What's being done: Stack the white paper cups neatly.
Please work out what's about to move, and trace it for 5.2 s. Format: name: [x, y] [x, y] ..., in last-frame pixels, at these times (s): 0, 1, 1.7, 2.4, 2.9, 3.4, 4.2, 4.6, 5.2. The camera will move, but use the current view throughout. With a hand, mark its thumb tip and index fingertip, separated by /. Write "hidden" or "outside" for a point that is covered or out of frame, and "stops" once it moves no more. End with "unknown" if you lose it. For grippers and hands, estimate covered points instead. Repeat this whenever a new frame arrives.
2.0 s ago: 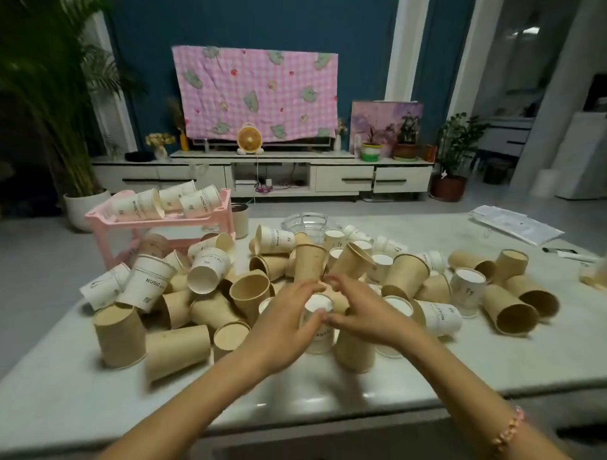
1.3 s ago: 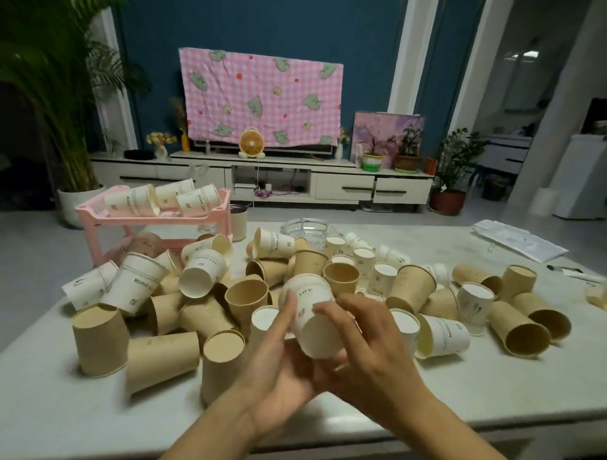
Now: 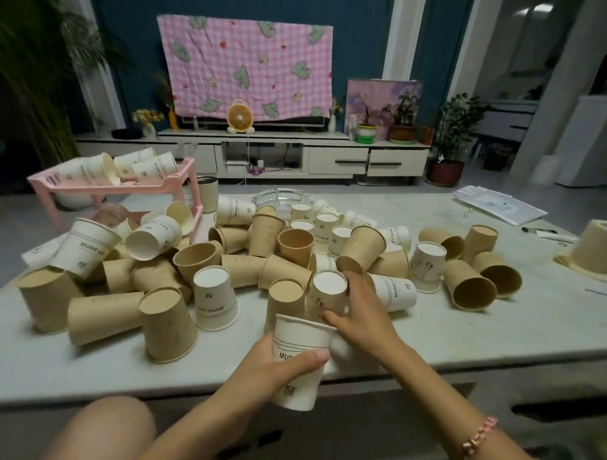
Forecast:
white paper cup: [300, 363] [348, 335] [352, 329] [365, 320] [340, 323] [352, 309] [383, 277] [380, 268] [374, 267]
white paper cup: [328, 295] [401, 316] [362, 304] hidden hidden hidden hidden hidden hidden
white paper cup: [394, 293] [394, 293] [383, 295] [371, 289] hidden hidden hidden hidden hidden
white paper cup: [322, 264] [322, 264] [322, 264] [322, 264] [327, 262] [378, 242] hidden hidden hidden
white paper cup: [427, 266] [427, 266] [427, 266] [427, 266] [427, 266] [427, 266] [425, 264] [416, 198] [371, 213]
left hand: [332, 353]/[323, 336] [373, 366]/[356, 310] [377, 347]/[356, 311] [393, 333]/[368, 311] [369, 341]/[343, 309] [384, 324]/[356, 291] [418, 273]/[379, 237] [415, 265]/[373, 230] [405, 273]/[350, 217]
right hand: [320, 309]/[338, 271] [370, 303]/[373, 301] [377, 315]/[375, 274] [369, 285]/[374, 302] [326, 273]/[318, 246] [374, 241]/[377, 222] [411, 264]/[424, 235] [414, 200]/[427, 198] [370, 203]/[382, 160]

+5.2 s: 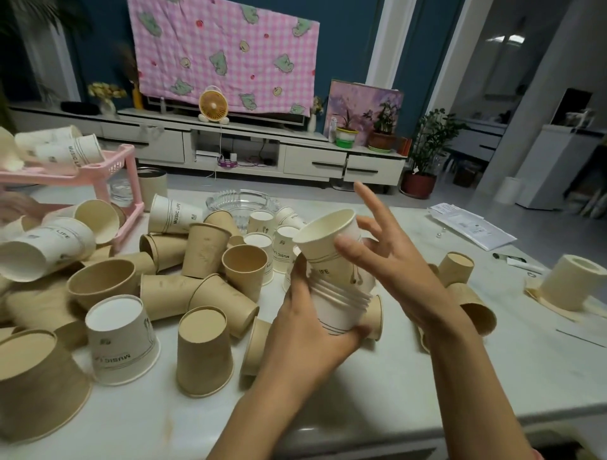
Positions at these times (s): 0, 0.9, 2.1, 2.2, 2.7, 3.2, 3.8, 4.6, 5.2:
white paper cup: [334, 313] [279, 305] [293, 316] [300, 330] [283, 312] [296, 319] [259, 303] [260, 303] [288, 320]
white paper cup: [304, 262] [303, 256] [350, 286] [342, 305] hidden hidden hidden hidden hidden
white paper cup: [349, 273] [349, 273] [349, 273] [349, 273] [349, 273] [320, 269] [248, 257] hidden hidden
white paper cup: [259, 248] [259, 248] [259, 248] [259, 248] [259, 248] [259, 248] [259, 248] [264, 231] [276, 235]
left hand: [373, 326]/[309, 243] [316, 306]/[267, 249] [328, 332]/[274, 229] [326, 342]/[287, 238] [320, 317]/[278, 250] [338, 325]/[288, 251] [306, 289]/[230, 234] [303, 297]/[242, 242] [323, 320]/[275, 261]
right hand: [334, 235]/[355, 175] [296, 257]/[303, 231] [329, 284]/[304, 267] [294, 306]/[297, 295] [334, 229]/[335, 229] [318, 283]/[318, 245] [239, 243]/[261, 276] [267, 237]/[279, 208] [289, 280]/[278, 224]

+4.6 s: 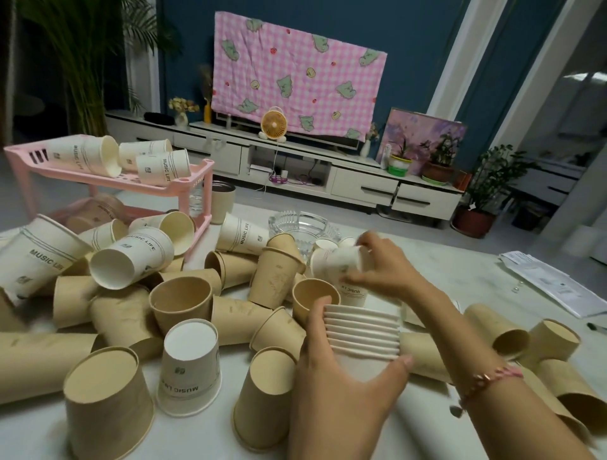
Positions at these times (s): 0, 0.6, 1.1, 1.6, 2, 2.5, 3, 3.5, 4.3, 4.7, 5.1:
white paper cup: [360, 368] [389, 394] [409, 410] [415, 407] [386, 387] [372, 372] [405, 398] [439, 419] [389, 388] [401, 399] [407, 406]
white paper cup: [340, 267] [400, 297] [426, 315] [427, 312] [383, 319] hidden hidden hidden hidden hidden hidden
white paper cup: [353, 292] [353, 292] [353, 292] [353, 292] [353, 292] [348, 275] [472, 317] hidden hidden hidden hidden
white paper cup: [447, 312] [447, 312] [447, 312] [447, 312] [447, 312] [447, 312] hidden hidden [452, 260] [407, 293] [472, 284]
left hand: [424, 378]/[335, 286] [426, 399]/[368, 313] [446, 418]/[388, 314] [454, 409]/[364, 280] [437, 387]/[359, 275] [441, 389]/[355, 293] [455, 400]/[376, 282] [499, 430]/[408, 285] [442, 397]/[369, 289] [453, 409]/[376, 292] [456, 414]/[384, 289]
right hand: [341, 273]/[355, 243] [420, 359]/[388, 277] [426, 327]/[411, 307] [448, 315]/[430, 231] [406, 321]/[393, 366] [333, 286]/[355, 263] [460, 313]/[420, 278] [375, 245]/[364, 298] [444, 269]/[451, 255] [458, 312]/[413, 285] [509, 335]/[447, 272]

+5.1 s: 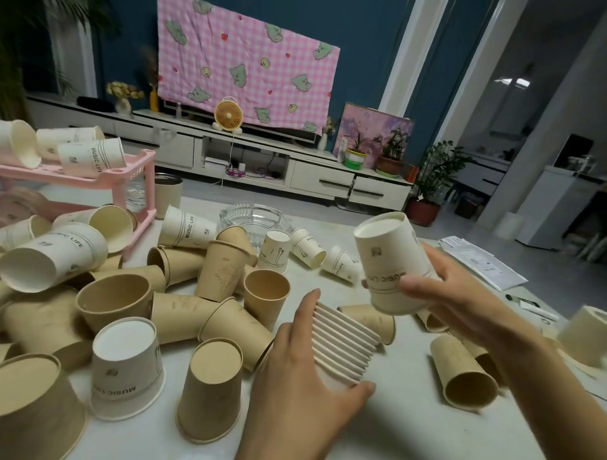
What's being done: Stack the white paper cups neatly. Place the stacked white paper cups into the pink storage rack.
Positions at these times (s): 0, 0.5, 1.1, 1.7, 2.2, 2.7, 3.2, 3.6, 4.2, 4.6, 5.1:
white paper cup: [334, 377] [373, 399] [315, 369] [359, 396] [424, 330] [403, 293] [402, 275] stops
white paper cup: [341, 265] [341, 265] [335, 263] [365, 319] hidden hidden hidden hidden hidden hidden hidden
white paper cup: [274, 250] [274, 250] [274, 250] [274, 250] [274, 250] [274, 250] [278, 251] [297, 222] [316, 267] [292, 267] [268, 326]
white paper cup: [307, 248] [307, 248] [307, 248] [307, 248] [307, 248] [307, 248] [307, 248] [307, 248] [305, 240] [303, 244] [242, 271]
left hand: [381, 381]/[320, 274] [435, 401]/[360, 283] [368, 374]/[304, 277] [407, 401]/[342, 278] [450, 404]/[374, 282] [403, 322]/[398, 296] [350, 274]/[355, 263] [328, 238]/[311, 246] [359, 258]/[300, 233] [341, 260]/[281, 233] [317, 317]/[215, 230]
right hand: [417, 305]/[375, 254] [340, 273]/[323, 321] [324, 249]/[334, 254] [363, 310]/[359, 341] [424, 314]/[472, 247] [385, 281]/[424, 263] [281, 248]/[286, 218] [297, 216]/[312, 197] [300, 249]/[312, 221] [300, 259]/[310, 219] [248, 310]/[264, 250]

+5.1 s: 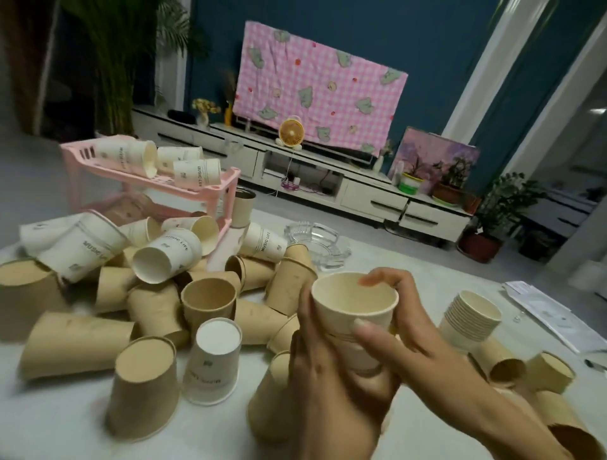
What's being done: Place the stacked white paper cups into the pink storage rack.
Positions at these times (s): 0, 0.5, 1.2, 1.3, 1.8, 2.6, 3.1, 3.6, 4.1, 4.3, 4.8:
white paper cup: [356, 353] [164, 316] [169, 327] [136, 348] outside outside outside outside outside outside outside
white paper cup: [354, 305] [165, 279] hidden hidden hidden hidden hidden hidden hidden hidden hidden
white paper cup: [263, 243] [254, 239] [195, 289] hidden hidden hidden hidden hidden hidden hidden hidden
white paper cup: [167, 255] [167, 255] [167, 255] [167, 255] [164, 256] outside hidden hidden hidden hidden hidden
white paper cup: [83, 247] [83, 247] [83, 247] [83, 247] [83, 247] [43, 239] outside hidden hidden hidden hidden
white paper cup: [47, 233] [47, 233] [47, 233] [47, 233] [47, 233] [47, 233] [47, 233] [47, 233] outside outside [11, 185]
left hand: [405, 354]/[321, 262] [232, 317]/[167, 254] [240, 318]/[114, 230] [210, 347]/[108, 253] [34, 365]/outside outside outside outside/[14, 200] [77, 222]/[90, 205] outside [10, 119]/[21, 155]
right hand: [357, 340]/[365, 286] [246, 245]/[245, 196] [113, 291]/[167, 317] [98, 241]/[119, 297] [139, 259]/[162, 226] outside/[13, 199] outside outside [15, 254]/[47, 259] outside/[30, 274] outside

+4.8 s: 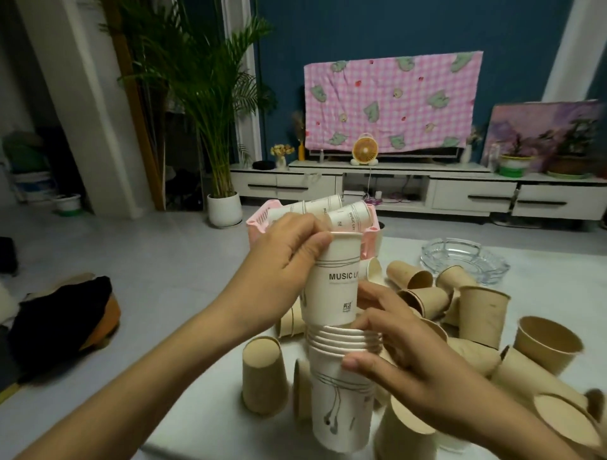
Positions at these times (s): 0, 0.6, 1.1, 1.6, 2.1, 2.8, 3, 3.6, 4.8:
white paper cup: [343, 398] [346, 396] [356, 413] [389, 400] [385, 456] outside outside [335, 418] [266, 309]
white paper cup: [332, 278] [337, 269] [355, 291] [388, 302] hidden hidden hidden hidden hidden
white paper cup: [348, 217] [348, 217] [348, 217] [348, 217] [348, 217] [348, 217] [348, 217] [348, 217] [374, 272]
left hand: [333, 230]/[333, 253] [363, 251]/[329, 236] [352, 274]/[353, 279] [400, 319]/[386, 282] outside/[384, 358] outside/[390, 335] outside/[418, 361] [392, 429]/[310, 288] [301, 290]/[273, 241]
right hand: [338, 362]/[334, 351] [357, 339]/[348, 329] [363, 330]/[380, 265] [393, 299]/[383, 305] [438, 404]/[430, 340] [422, 444]/[368, 319] [390, 421]/[352, 354] [297, 266]/[287, 297] [387, 263]/[385, 265]

